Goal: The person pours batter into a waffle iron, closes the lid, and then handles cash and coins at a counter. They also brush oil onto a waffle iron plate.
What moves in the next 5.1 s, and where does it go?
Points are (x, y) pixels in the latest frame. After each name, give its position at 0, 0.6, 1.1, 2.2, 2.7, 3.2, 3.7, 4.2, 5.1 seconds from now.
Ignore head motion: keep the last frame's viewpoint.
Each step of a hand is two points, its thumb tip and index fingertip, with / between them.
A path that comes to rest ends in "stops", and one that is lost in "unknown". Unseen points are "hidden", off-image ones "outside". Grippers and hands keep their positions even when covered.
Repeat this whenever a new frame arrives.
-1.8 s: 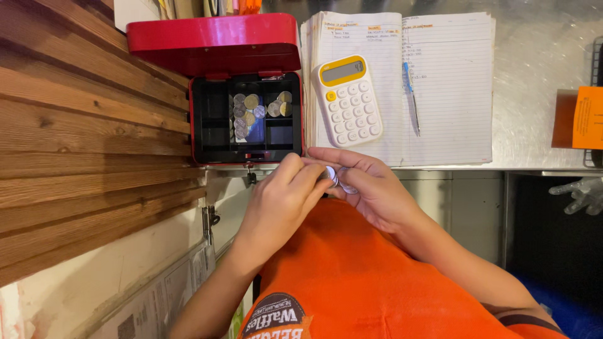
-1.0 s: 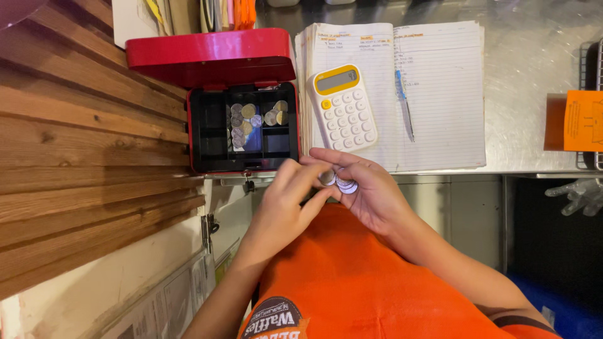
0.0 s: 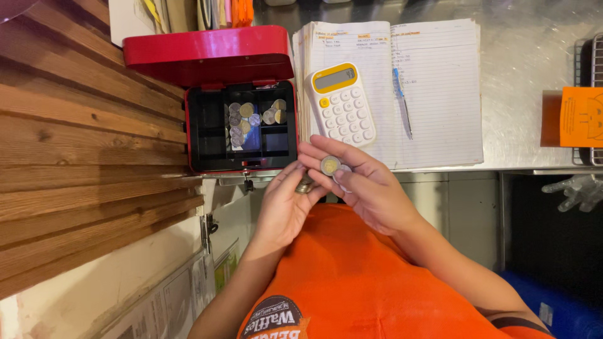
red metal cash box: (231, 102) (231, 102) (231, 102) (231, 102) (231, 102) (231, 102) (231, 102) (229, 140) (229, 141)
left hand: (296, 165)/(310, 157) (302, 165)/(319, 163) (306, 165)/(323, 162) outside outside unknown
right hand: (338, 177)/(317, 139) (328, 181)/(316, 126) (337, 182)/(346, 116) (451, 162)/(441, 129) (508, 163)/(493, 135) (510, 157)/(491, 129) (491, 150)/(470, 135) (435, 135)/(417, 127) (422, 159)/(416, 154)

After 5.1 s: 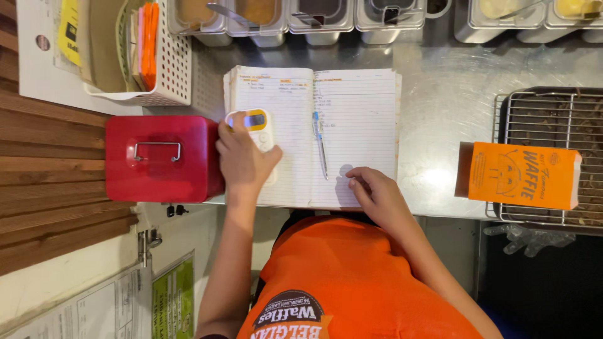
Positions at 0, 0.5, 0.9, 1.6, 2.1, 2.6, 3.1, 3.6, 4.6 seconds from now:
white and yellow calculator: (254, 137) (182, 159) (170, 152) stops
blue ballpoint pen: (319, 144) (335, 135) (332, 163) (293, 135) (295, 125) (290, 126) (293, 128) (293, 126) (288, 130)
left hand: (277, 148)/(240, 113) (202, 160)/(166, 130) (320, 170)/(321, 156) (307, 123)/(302, 123) (309, 126)/(307, 133) (307, 126)/(308, 135) stops
right hand: (352, 182)/(350, 175) (324, 165)/(340, 162) (335, 190)/(339, 182) (323, 176)/(318, 147) stops

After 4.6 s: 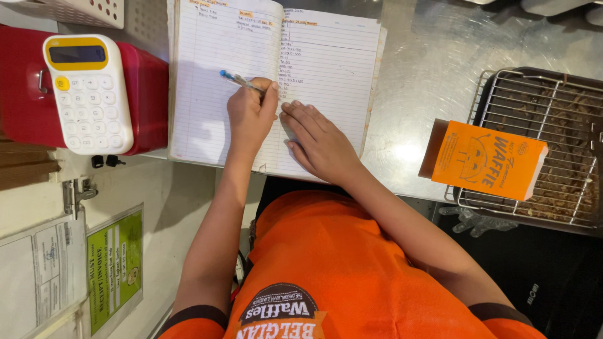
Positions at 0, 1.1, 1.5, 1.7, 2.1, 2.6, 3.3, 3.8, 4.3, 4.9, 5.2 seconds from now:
blue ballpoint pen: (245, 83) (255, 84) (255, 83) (228, 80) (266, 90) (266, 101) stops
left hand: (276, 84)/(277, 95) (282, 82)/(281, 98) (283, 85)/(282, 97) (260, 74)/(265, 77) (272, 67)/(279, 48) (273, 83)/(288, 62) (263, 81)/(287, 53) (275, 87)/(281, 56) (273, 86)/(276, 44) (281, 85)/(284, 40) (290, 98)/(289, 43)
right hand: (290, 142)/(283, 113) (295, 141)/(287, 113) (296, 142)/(287, 113) (296, 143)/(288, 113) (289, 153)/(280, 118) (356, 54)/(376, 9) (279, 136)/(293, 86) (314, 34)/outside (328, 112)/(358, 81) (331, 132)/(367, 109) (345, 128)/(379, 99)

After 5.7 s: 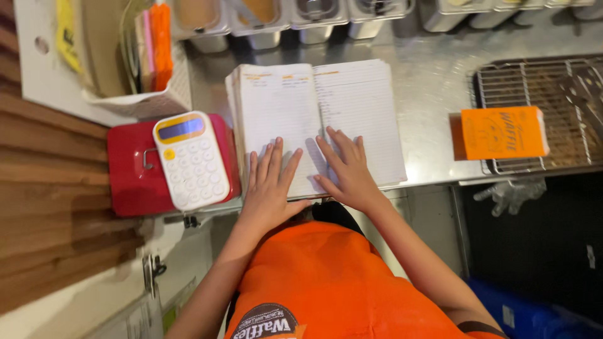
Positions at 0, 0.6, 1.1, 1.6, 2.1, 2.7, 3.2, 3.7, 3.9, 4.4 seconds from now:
left hand: (308, 203)/(297, 150) (282, 181)/(286, 157) (149, 50)/(125, 23) (140, 66)/(112, 33) (161, 88)/(168, 66) (305, 186)/(309, 174) (364, 244)/(360, 239) (403, 260)/(400, 255) (435, 274)/(428, 271) (451, 286)/(441, 277)
right hand: (315, 178)/(318, 140) (309, 201)/(306, 148) (302, 198)/(301, 149) (298, 201)/(298, 151) (298, 201)/(298, 152) (319, 175)/(325, 142) (374, 218)/(373, 223) (411, 240)/(409, 248) (439, 254)/(437, 267) outside

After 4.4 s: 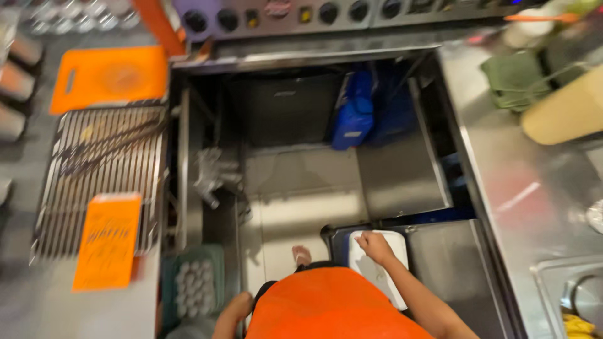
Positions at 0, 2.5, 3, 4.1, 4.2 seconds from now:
right hand: (352, 234)/(361, 240) (456, 134)/(488, 109) (466, 131)/(498, 101) (472, 125)/(505, 99) (470, 119)/(504, 95)

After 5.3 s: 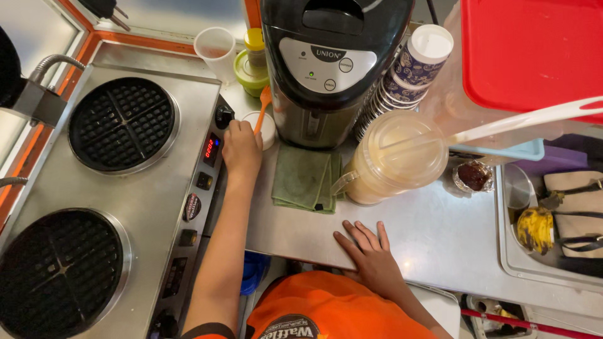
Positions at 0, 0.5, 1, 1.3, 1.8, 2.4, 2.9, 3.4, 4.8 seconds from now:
orange silicone brush: (262, 108) (265, 110) (215, 149) (266, 119) (224, 187) (266, 281) (334, 317) (306, 257) (277, 298)
small white cup of oil: (263, 133) (263, 133) (263, 133) (263, 133) (285, 142) (353, 212) (427, 243) (402, 228) (390, 242)
round white cup lid: (261, 128) (261, 128) (261, 128) (261, 128) (285, 137) (365, 211) (460, 251) (333, 189) (482, 248)
left hand: (260, 135)/(249, 131) (260, 142)/(252, 128) (235, 133)/(230, 125) (275, 134)/(270, 118) (292, 158)/(274, 125) (354, 232)/(333, 186) (464, 279)/(414, 207) (306, 167)/(318, 177) outside
right hand: (341, 275)/(336, 233) (342, 270)/(339, 231) (342, 268)/(342, 234) (349, 283)/(345, 248) (374, 309)/(361, 275) (407, 284)/(399, 227) (399, 283)/(394, 212) (397, 261)/(395, 195) (387, 285)/(373, 202)

